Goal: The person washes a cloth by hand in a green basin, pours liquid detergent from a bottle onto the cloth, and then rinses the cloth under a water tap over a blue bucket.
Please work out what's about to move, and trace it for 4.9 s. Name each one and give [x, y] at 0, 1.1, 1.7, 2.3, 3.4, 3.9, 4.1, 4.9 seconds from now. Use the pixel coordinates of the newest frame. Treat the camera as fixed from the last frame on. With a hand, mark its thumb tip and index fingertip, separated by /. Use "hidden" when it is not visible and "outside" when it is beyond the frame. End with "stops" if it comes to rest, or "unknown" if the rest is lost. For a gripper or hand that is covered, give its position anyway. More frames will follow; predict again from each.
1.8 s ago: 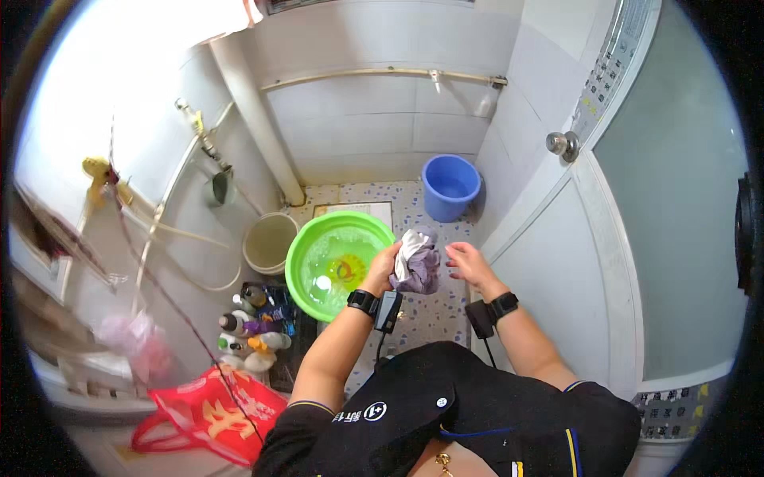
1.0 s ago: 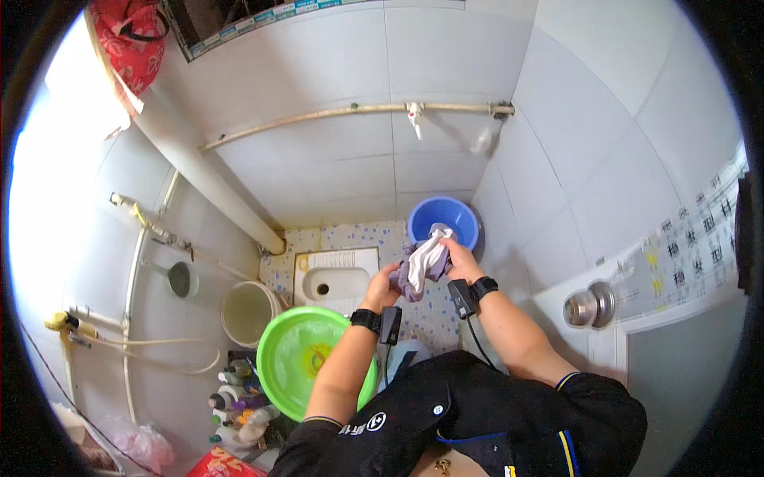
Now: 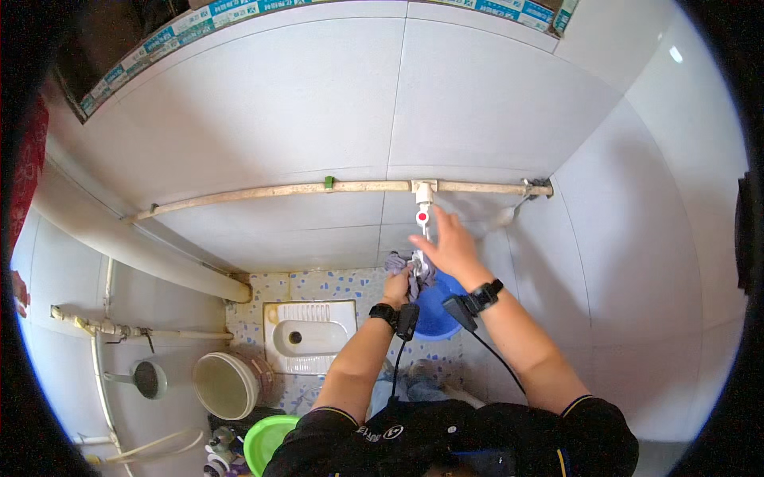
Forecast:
purple and white cloth: [409, 270] [436, 258] [431, 259] [431, 254] [424, 259] [433, 250] [430, 254] [427, 261]
left hand: [416, 269]/[418, 270] [426, 241]/[436, 250] [423, 248]/[424, 258] [426, 251]/[430, 254] [407, 246]/[424, 250] [425, 242]/[428, 244] [416, 243]/[422, 244] [405, 249]/[419, 246]
right hand: [430, 237]/[443, 217] [448, 235]/[447, 243] [431, 247]/[430, 243] [437, 242]/[437, 239] [435, 238]/[433, 240] [449, 238]/[449, 235] [443, 259]/[438, 248] [445, 246]/[444, 241]

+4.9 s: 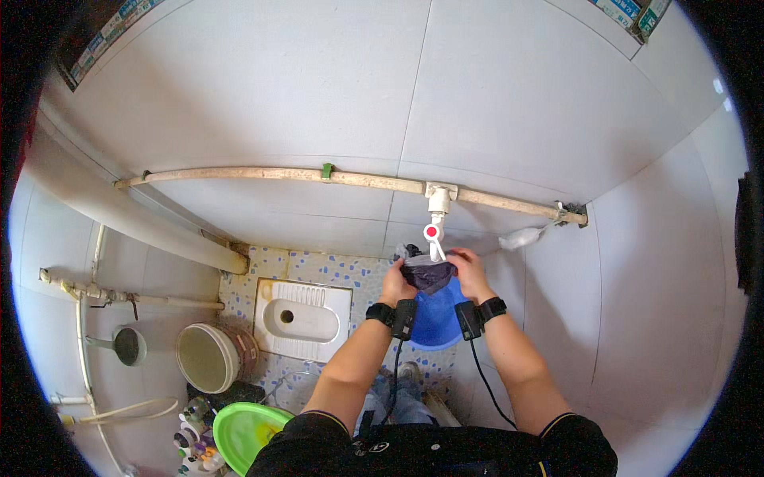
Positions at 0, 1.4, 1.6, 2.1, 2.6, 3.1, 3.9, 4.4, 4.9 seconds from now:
purple and white cloth: [427, 272] [421, 264] [430, 272] [429, 264] [424, 256] [424, 274] [411, 265] [432, 276] [428, 270]
left hand: [405, 254]/[421, 254] [423, 260]/[425, 261] [429, 262]/[428, 259] [425, 267]/[418, 265] [419, 252]/[419, 245] [416, 253]/[423, 253] [387, 241]/[395, 243] [415, 260]/[429, 265] [429, 262]/[435, 260]
right hand: [450, 259]/[450, 253] [455, 270]/[448, 273] [445, 267]/[440, 269] [447, 256]/[439, 262] [448, 259]/[439, 260] [438, 279]/[444, 275] [436, 273]/[437, 270] [444, 267]/[437, 262] [442, 277]/[444, 261]

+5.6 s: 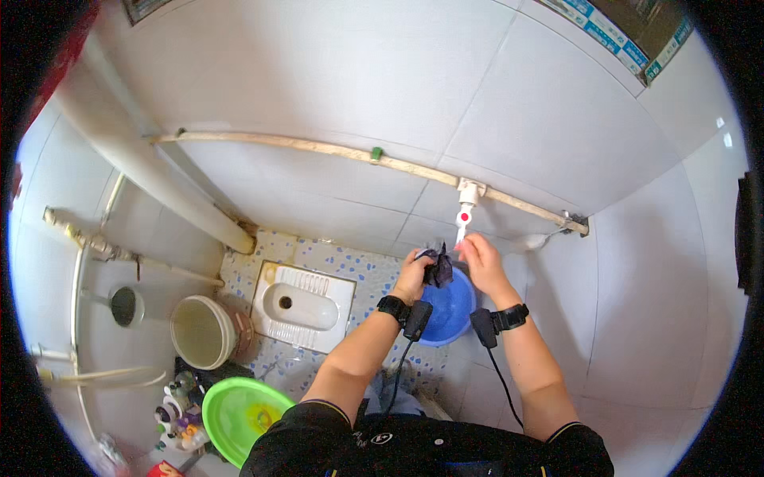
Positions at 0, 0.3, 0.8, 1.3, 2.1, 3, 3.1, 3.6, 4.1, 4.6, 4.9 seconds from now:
purple and white cloth: [437, 266] [418, 277] [341, 301] [293, 326] [236, 348] [212, 385] [206, 397] [201, 451] outside [207, 469] [181, 448]
white detergent bottle: hidden [200, 438] [200, 438] [200, 438] [200, 438] [200, 438] [200, 438] [200, 438] [204, 435] [185, 443] [164, 451]
left hand: [433, 261]/[435, 252] [410, 285]/[419, 268] [307, 301]/[326, 289] [274, 333]/[282, 327] [203, 354]/[220, 351] [186, 383]/[196, 381] [183, 391]/[193, 389] [185, 447]/[191, 443] outside/[220, 474] [202, 467]/[205, 461] [174, 451]/[175, 436]
right hand: [467, 243]/[463, 247] [435, 262]/[416, 268] [352, 285]/[343, 281] [306, 307]/[307, 299] [241, 319]/[239, 320] [214, 368]/[216, 362] [203, 386]/[203, 378] [189, 436]/[194, 435] [207, 441]/[201, 427] [186, 444]/[180, 431] [166, 453]/[156, 443]

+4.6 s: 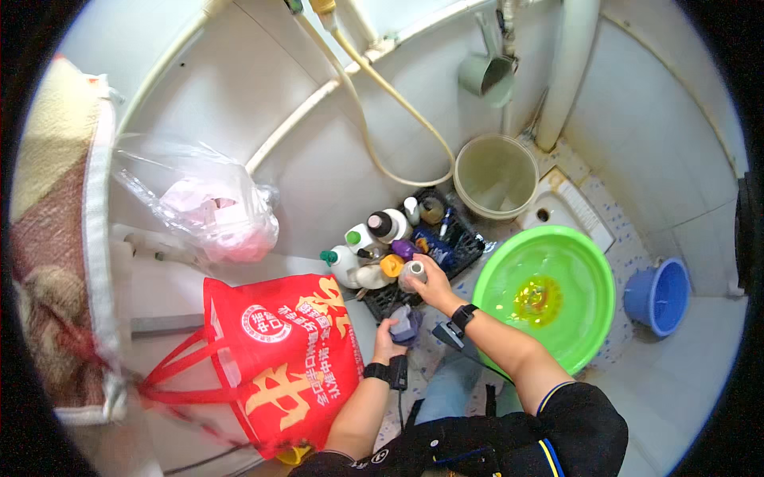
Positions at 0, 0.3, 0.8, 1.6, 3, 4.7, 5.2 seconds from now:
purple and white cloth: [405, 324] [474, 276] [656, 249] [691, 254] [697, 247] [519, 345] [513, 354]
white detergent bottle: [413, 275] [562, 251] [715, 286] hidden hidden [513, 282] [489, 280]
left hand: [400, 319]/[409, 313] [460, 275]/[479, 254] [654, 260]/[656, 223] [690, 259]/[689, 228] [686, 219]/[702, 235] [504, 345]/[504, 344] [502, 349]/[504, 345]
right hand: [417, 278]/[422, 258] [552, 260]/[563, 234] [692, 283]/[700, 266] [718, 271]/[725, 257] [725, 270]/[730, 254] [520, 281]/[520, 267] [491, 289]/[489, 273]

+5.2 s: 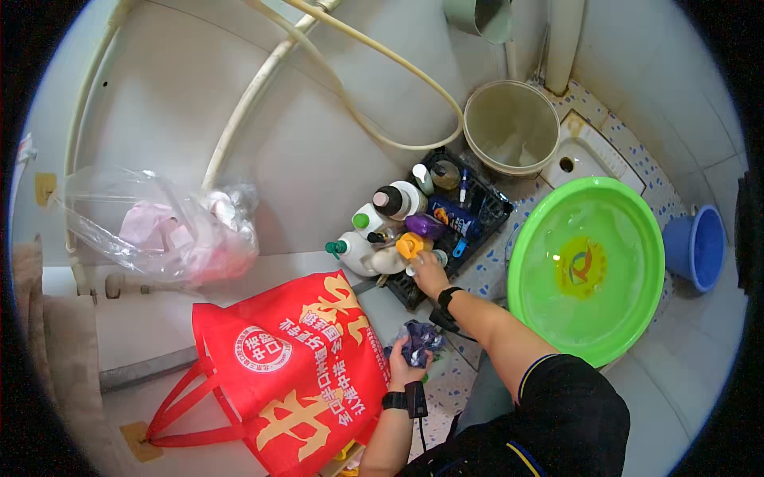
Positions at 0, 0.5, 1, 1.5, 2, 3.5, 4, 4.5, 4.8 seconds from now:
purple and white cloth: [420, 342] [422, 332] [470, 303] [619, 247] [721, 181] [731, 165] hidden hidden hidden
white detergent bottle: [427, 262] [416, 272] stops
left hand: [406, 337]/[412, 333] [406, 325]/[412, 321] [449, 295]/[460, 293] [607, 207]/[636, 227] [719, 166]/[725, 188] [719, 149]/[716, 152] unknown
right hand: [418, 275]/[413, 260] [422, 276]/[430, 257] [476, 269]/[469, 272] [634, 250]/[623, 220] [725, 201]/[719, 183] unknown

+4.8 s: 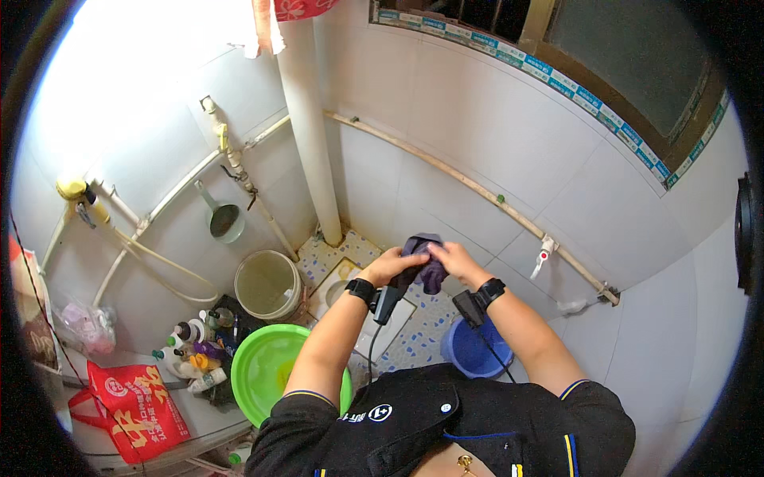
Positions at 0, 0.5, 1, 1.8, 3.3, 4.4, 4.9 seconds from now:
purple and white cloth: [424, 262] [427, 251] [425, 249] [432, 257] [407, 288] [414, 271] [413, 280]
left hand: [423, 255]/[423, 259] [408, 235]/[432, 242] [420, 236]/[415, 247] [430, 228]/[440, 245] [398, 261]/[404, 260] [399, 267]/[405, 270] [402, 266]/[422, 270]
right hand: [432, 247]/[431, 253] [430, 233]/[421, 239] [443, 225]/[439, 234] [446, 250]/[451, 226] [418, 270]/[409, 257] [425, 254]/[429, 260] [438, 267]/[434, 267]

